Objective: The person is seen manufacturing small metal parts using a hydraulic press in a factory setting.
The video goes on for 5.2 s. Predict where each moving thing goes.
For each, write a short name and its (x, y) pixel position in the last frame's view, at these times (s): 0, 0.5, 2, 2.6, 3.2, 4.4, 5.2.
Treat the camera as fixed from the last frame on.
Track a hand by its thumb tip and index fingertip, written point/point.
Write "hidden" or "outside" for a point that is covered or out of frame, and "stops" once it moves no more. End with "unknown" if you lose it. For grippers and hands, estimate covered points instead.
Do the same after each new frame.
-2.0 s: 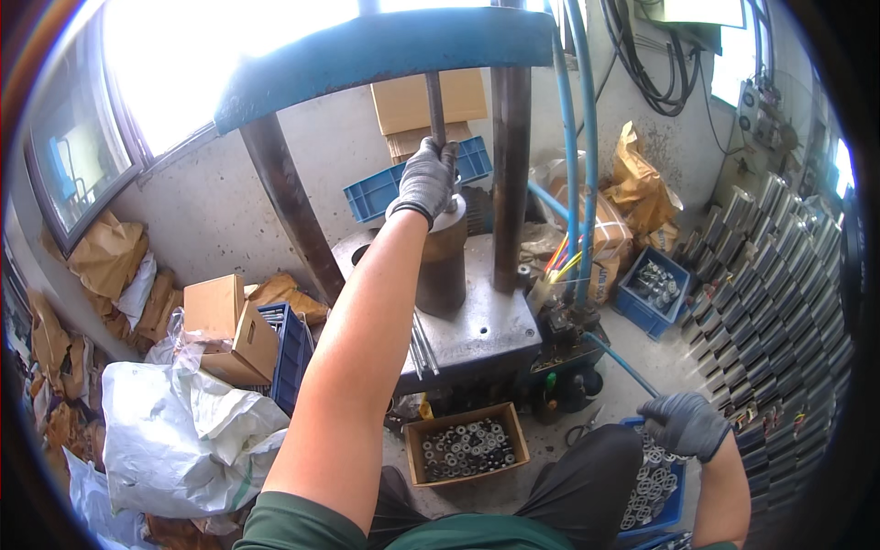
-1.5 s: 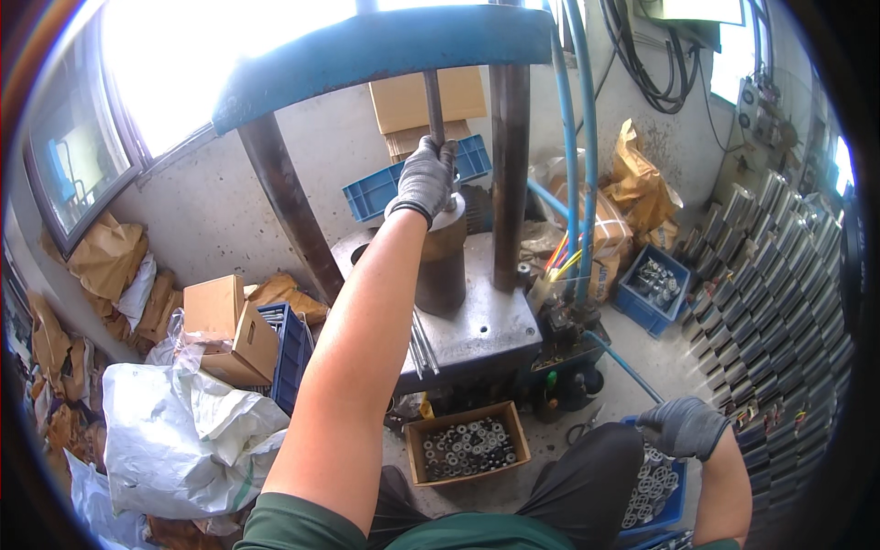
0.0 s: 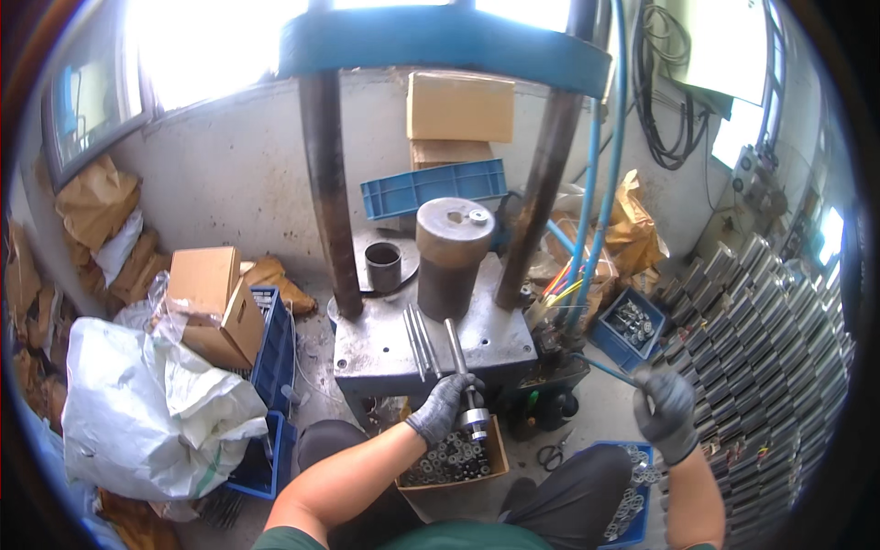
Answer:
blue press lever with ball knob: (616, 373) (637, 382) stops
steel shaft with fitted rotor: (474, 412) (479, 427) (500, 459) (472, 413) (458, 413) outside hidden
left hand: (470, 370)/(477, 384) (472, 378)/(484, 400) (484, 449)/(507, 436) (478, 421)/(475, 396) (458, 416)/(456, 388) (471, 450)/(501, 450) (447, 464)/(462, 458)
right hand: (643, 390)/(642, 378) (521, 407)/(519, 394) (510, 396)/(475, 411) (494, 400)/(482, 392) (461, 415)/(449, 414) outside outside

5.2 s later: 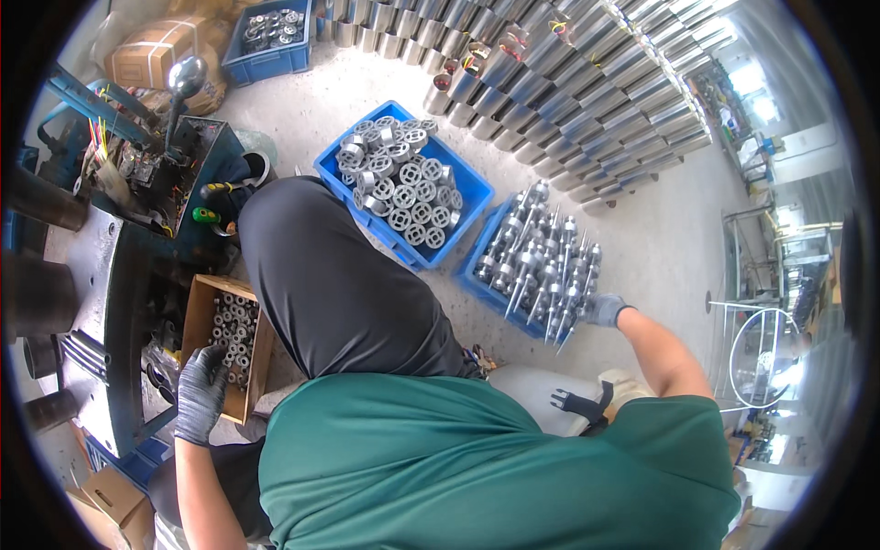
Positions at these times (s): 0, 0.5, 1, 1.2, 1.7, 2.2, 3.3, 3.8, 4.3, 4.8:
left hand: (221, 368)/(221, 348) (228, 366)/(227, 349) (227, 369)/(227, 353) (230, 368)/(228, 353) (232, 363)/(228, 346) (116, 452)/(101, 439) (362, 516)/(363, 518) (327, 496)/(324, 502) (312, 522)/(308, 525) (301, 491)/(297, 497)
right hand: (579, 317)/(580, 310) (562, 347)/(555, 340) (564, 336)/(554, 327) (574, 333)/(561, 329) (581, 313)/(583, 311) (326, 193)/(323, 178) (216, 224)/(218, 226) (229, 192)/(226, 195) (251, 141)/(246, 146) (254, 152)/(253, 157)

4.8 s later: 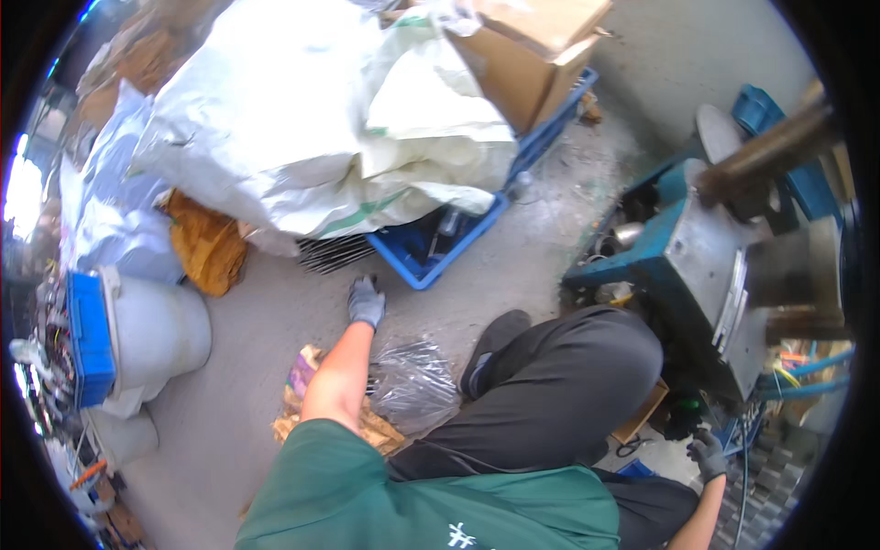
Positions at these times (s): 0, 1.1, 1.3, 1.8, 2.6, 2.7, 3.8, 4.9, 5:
thin steel shaft: hidden (768, 300) (768, 300) (768, 300) (768, 300) (768, 300) (755, 288) (761, 281) (768, 267)
left hand: (378, 293)/(370, 278) (720, 328)/(726, 310) (711, 326)/(716, 308) (686, 336)/(696, 319) (677, 321)/(692, 304) (681, 325)/(696, 308) (693, 314)/(708, 307) (714, 277)/(714, 264) (720, 274)/(719, 263)
right hand: (695, 442)/(691, 435) (583, 373)/(587, 359) (580, 372)/(588, 356) (564, 368)/(569, 362) (559, 372)/(558, 365) (560, 373)/(561, 366) (636, 411)/(638, 398) (734, 344)/(738, 337) (735, 344)/(738, 338)

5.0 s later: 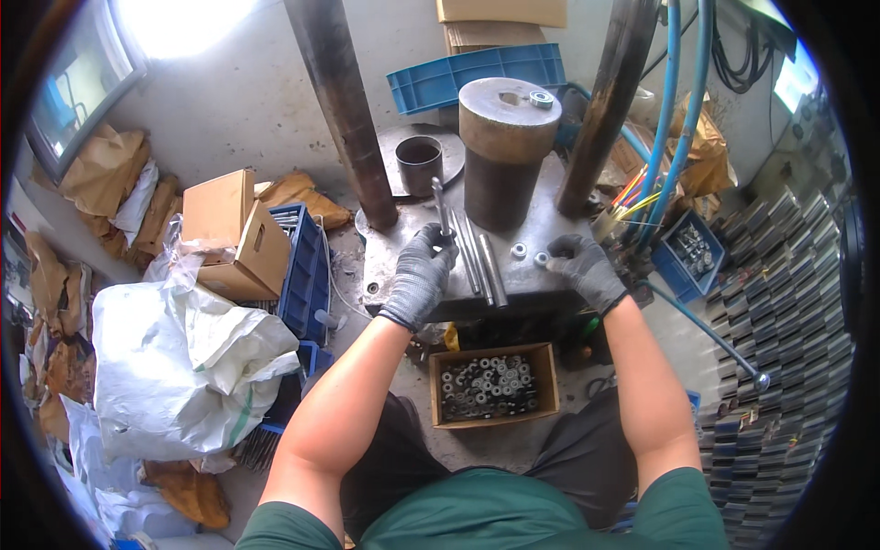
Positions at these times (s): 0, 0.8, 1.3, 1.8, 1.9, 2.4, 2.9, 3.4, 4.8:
thin steel shaft: (441, 213) (556, 293) (553, 294) (549, 295) (550, 284) (568, 280) (578, 274) (629, 259) (634, 451)
small metal spacer ring: hidden (561, 258) (567, 261) (551, 281) (537, 298) (554, 289) (563, 279) hidden hidden
left hand: (456, 248)/(452, 239) (535, 343)/(526, 326) (531, 339)/(518, 318) (531, 337)/(521, 313) (534, 335)/(525, 312) (531, 323)/(523, 304) (525, 318)/(515, 299) (481, 273)/(472, 258) (489, 357)/(495, 342)
right hand: (544, 263)/(549, 253) (566, 268)/(562, 245) (573, 259)/(561, 256) (555, 270)/(536, 273) (548, 278)/(529, 279) (563, 272)/(542, 272) (573, 261)/(556, 259) (616, 240)/(605, 249) (619, 447)/(621, 440)

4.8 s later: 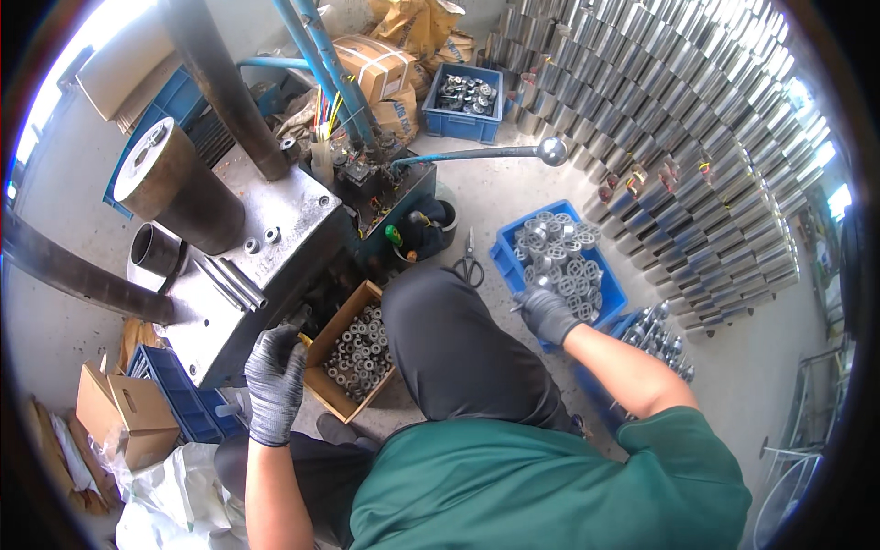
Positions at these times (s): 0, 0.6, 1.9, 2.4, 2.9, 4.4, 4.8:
blue press lever with ball knob: (481, 154) (481, 154) (481, 154) (481, 154) (481, 154) (481, 154) (454, 153)
thin steel shaft: (525, 302) hidden (525, 315) (520, 310) (537, 304) (344, 309) (326, 303)
small metal spacer ring: hidden hidden hidden hidden hidden (344, 309) (310, 294)
round spoked metal rotor: hidden hidden hidden hidden hidden (396, 345) (365, 322)
left hand: (298, 347)/(292, 332) (309, 363)/(302, 348) (320, 368)/(311, 351) (326, 366)/(317, 349) (324, 363)/(313, 344) (377, 318)/(379, 315) (336, 298)/(341, 299)
right hand: (523, 303)/(519, 296) (519, 353)/(521, 345) (525, 310)/(524, 310) (523, 309)/(522, 302) (531, 317)/(533, 302) (509, 118)/(479, 117) (499, 157)/(483, 125)

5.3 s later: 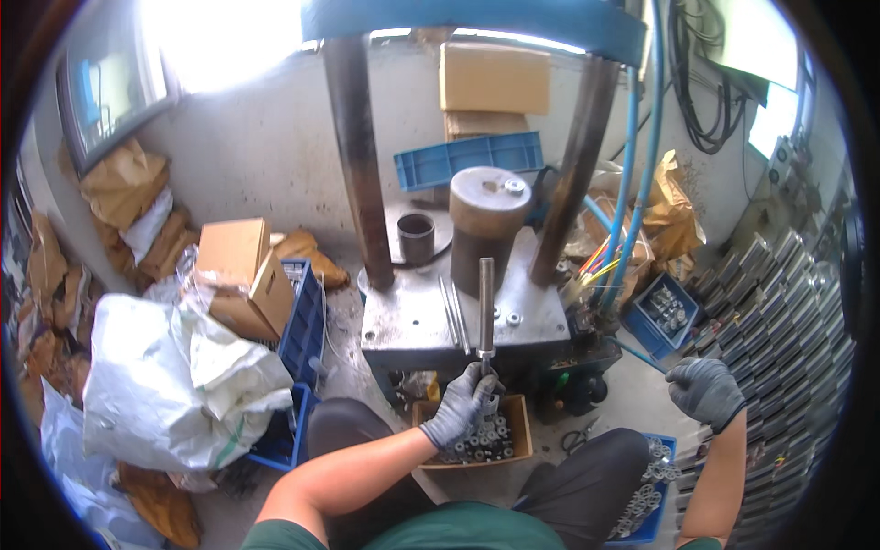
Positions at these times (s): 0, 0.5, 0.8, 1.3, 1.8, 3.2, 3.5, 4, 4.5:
blue press lever with ball knob: (642, 357) (638, 359) (637, 358) (640, 356) (636, 385) (639, 374) (662, 322) (639, 375) (641, 372)
steel pressing sleeve tube: (487, 302) (439, 124) (478, 101) (476, 98) (482, 96) (494, 105) stops
thin steel shaft: (487, 371) (459, 170) (477, 155) (477, 152) (485, 151) (492, 157) (494, 159) (493, 166) (491, 168)
small metal spacer ring: (487, 353) (458, 161) (478, 143) (480, 143) (485, 142) (493, 147) (495, 150) hidden hidden
round spoked metal rotor: (490, 399) (469, 188) (479, 183) (483, 182) (490, 185) stops
left hand: (491, 372)/(492, 372) (473, 178)/(476, 171) (488, 166)/(484, 163) (494, 159)/(485, 158) (498, 158)/(493, 153) (509, 157)/(499, 152) (512, 155)/(489, 149) (495, 141)/(500, 145) (494, 145)/(500, 151)
right hand: (674, 386)/(673, 378) (667, 384)/(663, 375) (665, 387)/(658, 370) (662, 396)/(659, 378) (640, 452)/(645, 447) (661, 425)/(663, 418) (716, 267)/(715, 254) (661, 433)/(662, 423) (660, 427)/(660, 417)

